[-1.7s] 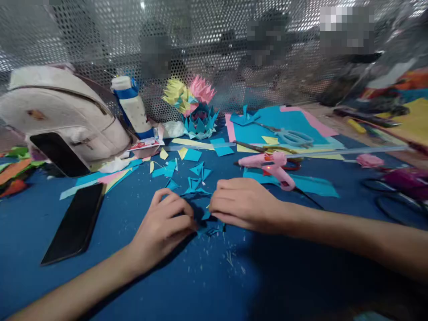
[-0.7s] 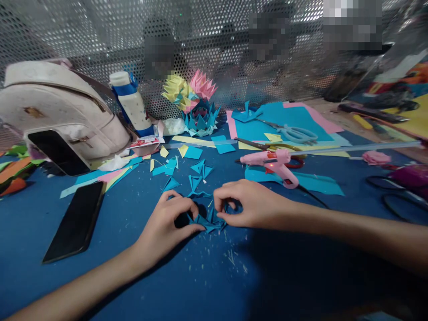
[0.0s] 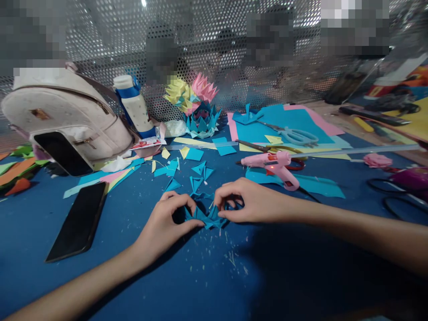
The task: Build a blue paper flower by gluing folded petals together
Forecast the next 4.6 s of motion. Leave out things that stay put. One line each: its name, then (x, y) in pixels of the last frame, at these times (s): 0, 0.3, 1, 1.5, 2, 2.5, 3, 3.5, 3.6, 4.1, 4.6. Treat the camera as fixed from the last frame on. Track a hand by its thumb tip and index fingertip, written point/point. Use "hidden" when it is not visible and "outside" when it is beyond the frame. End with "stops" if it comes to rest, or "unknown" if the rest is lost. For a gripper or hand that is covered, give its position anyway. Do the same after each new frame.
ring of folded blue paper petals: (205, 213) (204, 213) (195, 198) (193, 207) (192, 210) (193, 210) (193, 205) (195, 204) (195, 204) (194, 211) (196, 219)
left hand: (202, 219)/(195, 215) (201, 219)/(195, 215) (193, 208)/(190, 214) (191, 224)/(189, 233) (194, 230)/(192, 236) (197, 228)/(194, 234) (193, 218)/(190, 228) (191, 215)/(195, 219) (192, 214)/(197, 215) (196, 220)/(197, 226) (200, 232)/(198, 239)
right hand: (222, 213)/(217, 216) (220, 214)/(217, 215) (217, 212)/(213, 211) (216, 217)/(209, 212) (215, 215)/(210, 213) (215, 216)/(210, 213) (216, 219)/(213, 211) (217, 210)/(218, 212) (216, 210)/(217, 212) (217, 212)/(219, 216) (217, 219)/(219, 223)

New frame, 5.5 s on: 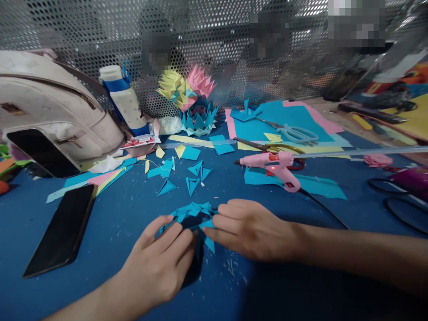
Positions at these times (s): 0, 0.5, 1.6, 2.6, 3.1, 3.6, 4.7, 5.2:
ring of folded blue paper petals: (191, 225) (191, 224) (189, 223) (190, 226) (193, 212) (191, 210) (187, 214) (194, 209)
left hand: (194, 239)/(194, 245) (194, 239)/(195, 242) (194, 241)/(194, 243) (195, 244)/(192, 249) (186, 224)/(193, 230) (178, 219)/(186, 224) (185, 243)/(192, 232) (179, 218)/(188, 222)
right hand: (212, 233)/(213, 235) (209, 231)/(212, 233) (209, 239)/(205, 237) (215, 235)/(227, 237) (219, 224)/(215, 221) (216, 210)/(212, 213) (211, 222)/(213, 217) (216, 212)/(209, 209)

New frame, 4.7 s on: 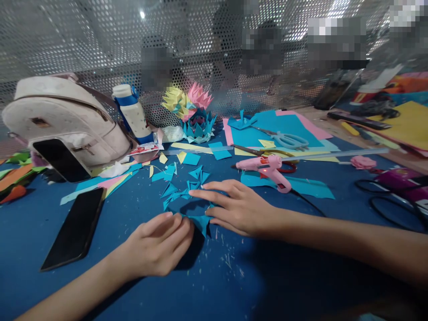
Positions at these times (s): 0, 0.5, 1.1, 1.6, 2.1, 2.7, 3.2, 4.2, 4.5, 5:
ring of folded blue paper petals: (188, 210) (194, 205) (194, 207) (196, 210) (196, 214) (198, 217) (198, 216) (192, 204) stops
pink hot glue gun with glue stick: (267, 167) (267, 167) (267, 167) (267, 167) (267, 167) (267, 167) (267, 167) (267, 167) (258, 166) (249, 160)
left hand: (187, 235)/(192, 227) (181, 214)/(189, 218) (180, 206)/(186, 209) (179, 205)/(183, 210) (184, 226)/(193, 213) (193, 231)/(194, 232) (191, 226)/(192, 231) (202, 263)/(227, 260) (244, 263)/(270, 267) (270, 213)/(256, 189)
right hand: (209, 218)/(212, 215) (213, 209)/(207, 207) (210, 215)/(212, 213) (213, 228)/(210, 219) (213, 235)/(208, 229) (211, 242)/(206, 229) (212, 236)/(211, 229) (289, 191)/(292, 179) (269, 185)/(283, 187) (253, 196)/(257, 193)

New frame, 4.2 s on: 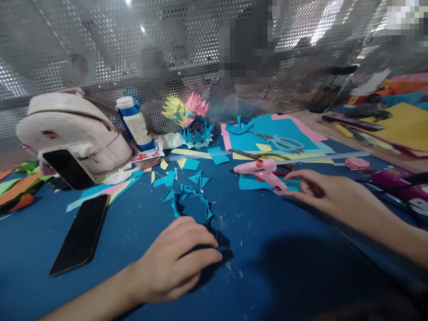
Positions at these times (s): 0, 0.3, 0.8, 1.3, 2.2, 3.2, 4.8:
pink hot glue gun with glue stick: (263, 170) (256, 171) (248, 168) (238, 174) (241, 181) (241, 183) (260, 164)
left hand: (201, 263)/(224, 260) (240, 263)/(264, 265) (263, 214)/(251, 192) (263, 206)/(259, 202) (262, 214)/(255, 208) (262, 216)/(261, 213) (190, 184)/(191, 178)
right hand: (283, 193)/(287, 182) (265, 188)/(279, 190) (247, 198)/(253, 195) (251, 187)/(251, 194) (275, 182)/(281, 179) (270, 180)/(280, 180) (258, 171)/(256, 172)

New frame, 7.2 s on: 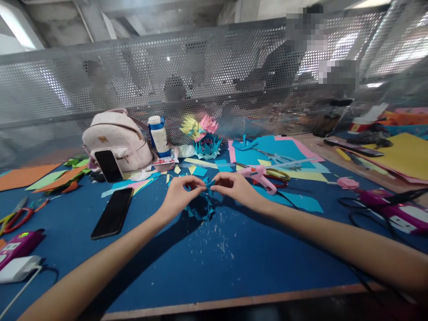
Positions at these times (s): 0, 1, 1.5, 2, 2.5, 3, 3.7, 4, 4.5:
folded blue paper petal: (207, 186) (203, 214) (203, 215) (201, 209) (201, 209) (202, 209) (203, 212) stops
left hand: (206, 187)/(205, 188) (199, 217)/(191, 212) (200, 217)/(200, 217) (196, 209)/(195, 212) (197, 207)/(197, 213) (195, 203)/(195, 212) (199, 215)/(199, 206) (194, 211)/(193, 202) (190, 211)/(192, 214)
right hand: (209, 188)/(213, 188) (207, 209)/(208, 209) (204, 216)/(204, 214) (204, 212)/(204, 208) (205, 206)/(206, 210) (206, 206)/(209, 211) (207, 209)/(207, 214) (206, 208)/(205, 212) (209, 207)/(205, 210)

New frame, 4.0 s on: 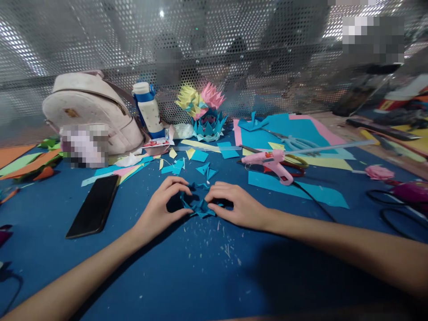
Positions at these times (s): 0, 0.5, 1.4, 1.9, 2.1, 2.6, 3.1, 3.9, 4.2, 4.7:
ring of folded blue paper petals: (199, 201) (198, 202) (198, 212) (200, 217) (199, 217) (199, 219) (201, 215) (198, 210) (198, 210) (185, 196)
pink hot glue gun with glue stick: (271, 161) (271, 161) (271, 161) (271, 161) (271, 161) (271, 161) (271, 161) (271, 161) (271, 161) (262, 158)
folded blue paper petal: (203, 208) (206, 209) hidden hidden hidden hidden hidden (235, 210) stops
left hand: (193, 207)/(192, 196) (187, 207)/(190, 211) (196, 239)/(197, 234) (198, 244)/(199, 238) (199, 245)/(199, 240) (202, 243)/(207, 235) (204, 245)/(208, 235) (197, 231)/(202, 228) (197, 227)/(199, 227) (191, 218)/(194, 213)
right hand: (208, 205)/(206, 209) (212, 203)/(206, 207) (213, 217)/(214, 218) (214, 217)/(224, 224) (214, 217)/(225, 224) (217, 221)/(222, 225) (220, 214)/(226, 221) (244, 200)/(250, 200) unknown

